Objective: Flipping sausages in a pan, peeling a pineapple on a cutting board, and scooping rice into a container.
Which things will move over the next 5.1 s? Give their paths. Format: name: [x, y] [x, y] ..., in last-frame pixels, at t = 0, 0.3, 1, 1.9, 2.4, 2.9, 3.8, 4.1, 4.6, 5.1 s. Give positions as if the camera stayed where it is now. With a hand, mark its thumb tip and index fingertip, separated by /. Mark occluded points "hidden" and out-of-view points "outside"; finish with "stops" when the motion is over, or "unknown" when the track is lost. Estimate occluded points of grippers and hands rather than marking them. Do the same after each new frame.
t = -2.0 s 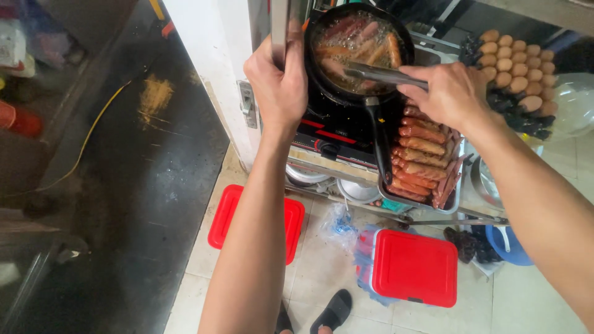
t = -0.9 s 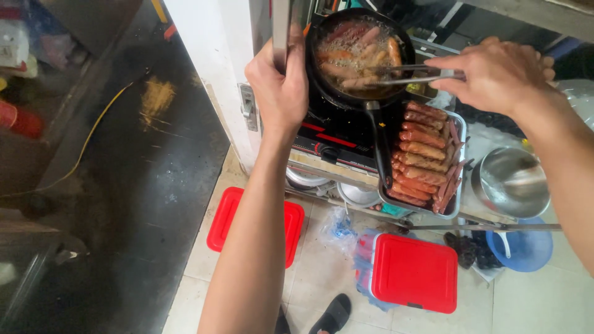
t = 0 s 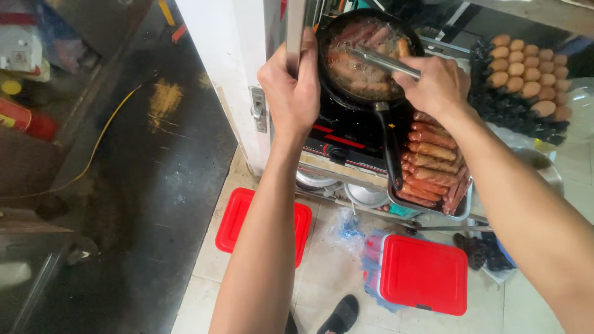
metal tongs: [390, 63] [390, 51] [385, 51] [376, 52] [380, 58] [382, 61] [392, 58] [392, 58] [409, 48] [438, 59]
left hand: [309, 35]/[293, 80] [310, 36]/[294, 81] [309, 38]/[292, 81] [310, 43]/[293, 84] [310, 46]/[295, 85] [309, 45]/[293, 85] [308, 44]/[294, 85] [309, 47]/[296, 85] [309, 42]/[293, 85] [303, 41]/[291, 86]
right hand: [398, 73]/[399, 57] [398, 63]/[399, 47] [394, 65]/[401, 49] [385, 65]/[385, 50] [389, 70]/[390, 57] [394, 78]/[391, 64] [394, 67]/[402, 59] [399, 72]/[402, 60] [413, 64]/[426, 48] [437, 93]/[447, 76]

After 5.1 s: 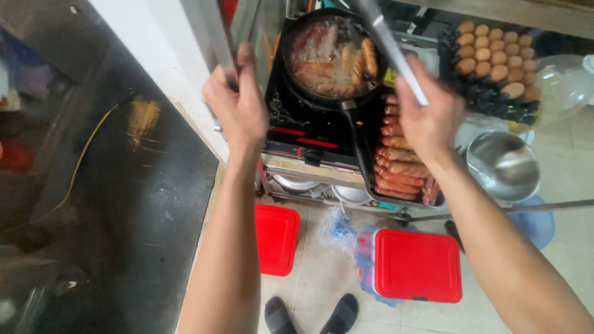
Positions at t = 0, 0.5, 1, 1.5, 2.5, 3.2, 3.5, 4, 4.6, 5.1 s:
metal tongs: [392, 51] [509, 171] [498, 182] hidden hidden hidden hidden hidden hidden hidden
metal-framed glass cabinet door: [223, 56] [216, 73] [223, 77] hidden hidden hidden hidden hidden hidden hidden
left hand: [241, 48]/[239, 94] [226, 45]/[232, 93] [244, 58]/[244, 92] outside unknown
right hand: [394, 86]/[403, 67] [509, 186]/[520, 181] [516, 199]/[533, 185] [307, 193]/[314, 147] unknown

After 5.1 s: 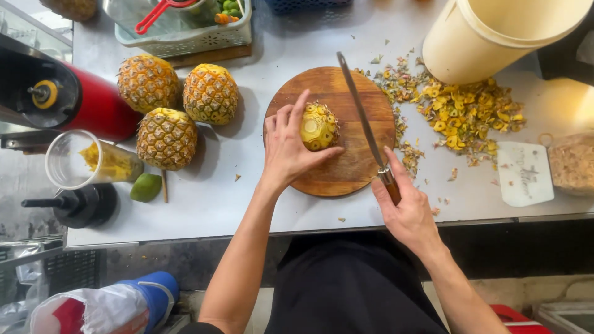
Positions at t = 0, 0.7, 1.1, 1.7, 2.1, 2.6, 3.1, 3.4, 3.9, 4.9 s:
large knife with wooden handle: [368, 130] [349, 145] [341, 126] [353, 139] [349, 134] [355, 138] [353, 141] [349, 157] [350, 143] [346, 122]
left hand: [339, 150]/[303, 90] [325, 127]/[299, 99] [326, 130]/[301, 101] [322, 128]/[302, 103] [321, 127]/[303, 102] [321, 131]/[306, 103] [325, 131]/[308, 103] stops
right hand: [379, 182]/[386, 150] [364, 192]/[360, 172] [359, 175]/[353, 158] [371, 188]/[362, 172] [370, 189]/[361, 172] [372, 184]/[359, 173] [373, 191]/[370, 169] [369, 214]/[368, 187] [366, 191]/[362, 169] [365, 174]/[357, 156]

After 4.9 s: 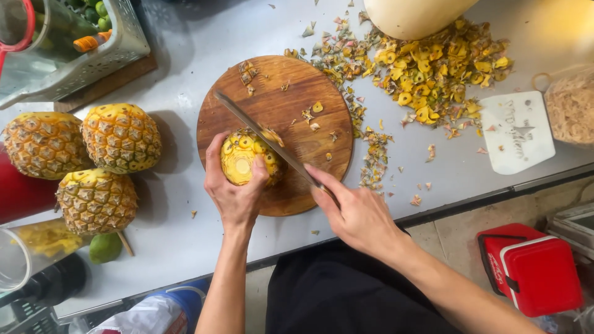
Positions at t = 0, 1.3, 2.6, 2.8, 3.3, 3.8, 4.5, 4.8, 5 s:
large knife with wooden handle: [277, 148] [296, 179] [308, 165] [297, 151] [298, 146] [300, 184] [290, 159] [286, 147] [304, 158]
small pineapple: [251, 158] [254, 157] [256, 157] [258, 156] [261, 159] [260, 157] [257, 156] [260, 160] [263, 158]
left hand: [259, 158]/[226, 133] [264, 155]/[233, 129] [265, 152]/[238, 129] [264, 152]/[240, 129] [270, 161]/[246, 122] [268, 156]/[238, 131] stops
right hand: [320, 197]/[309, 170] [337, 230]/[332, 195] [352, 210]/[338, 189] [336, 194]/[321, 175] [336, 178]/[326, 167] [342, 239]/[337, 202] [332, 212]/[323, 183] [328, 196]/[316, 171] [341, 200]/[326, 180]

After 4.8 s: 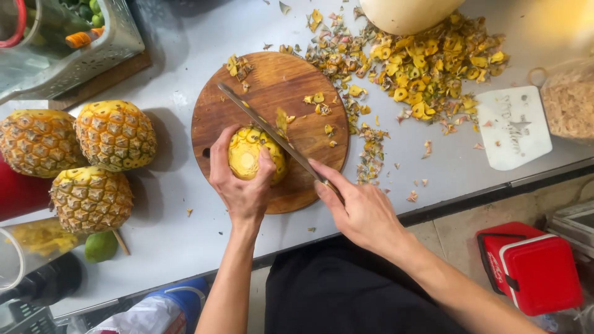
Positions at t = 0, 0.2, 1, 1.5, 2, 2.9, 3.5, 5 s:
large knife with wooden handle: [281, 142] [300, 153] [296, 164] [295, 161] [300, 156] [297, 164] [317, 177] [301, 165]
left hand: [265, 150]/[234, 125] [265, 150]/[235, 124] [270, 156]/[241, 127] [273, 154]/[247, 130] [272, 151]/[240, 125] [276, 152]/[245, 127] [275, 155]/[246, 129] [278, 159]/[249, 131]
right hand: [324, 191]/[313, 167] [337, 195]/[322, 175] [342, 218]/[335, 184] [338, 215]/[330, 183] [335, 199]/[323, 176] [342, 219]/[335, 184] [357, 225]/[346, 197] [345, 217]/[337, 184]

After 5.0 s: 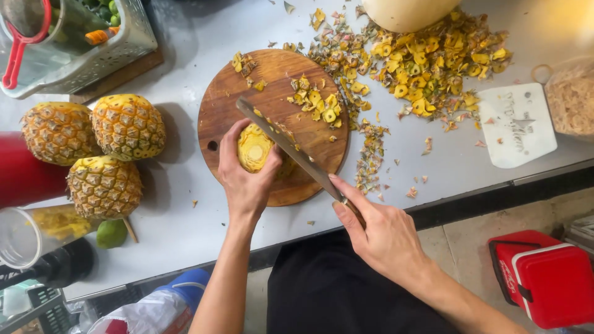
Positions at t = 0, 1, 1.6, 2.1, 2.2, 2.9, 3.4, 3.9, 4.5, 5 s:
large knife with wooden handle: [299, 157] [311, 162] [300, 139] [301, 171] [304, 173] [313, 160] [292, 137] [299, 140] [302, 172] [282, 138]
left hand: [276, 149]/[249, 122] [276, 148]/[247, 121] [282, 153]/[259, 114] [275, 147]/[248, 125] [275, 147]/[249, 126] [277, 149]/[247, 120] [278, 150]/[248, 122] [280, 159]/[257, 115] [275, 152]/[250, 129] [275, 152]/[248, 127]
right hand: [340, 208]/[334, 176] [346, 202]/[333, 183] [335, 166]/[326, 163] [343, 226]/[337, 191] [344, 227]/[340, 192] [347, 205]/[334, 187] [332, 179]/[320, 166] [336, 163]/[325, 161] [340, 221]/[334, 188] [322, 188]/[313, 163]

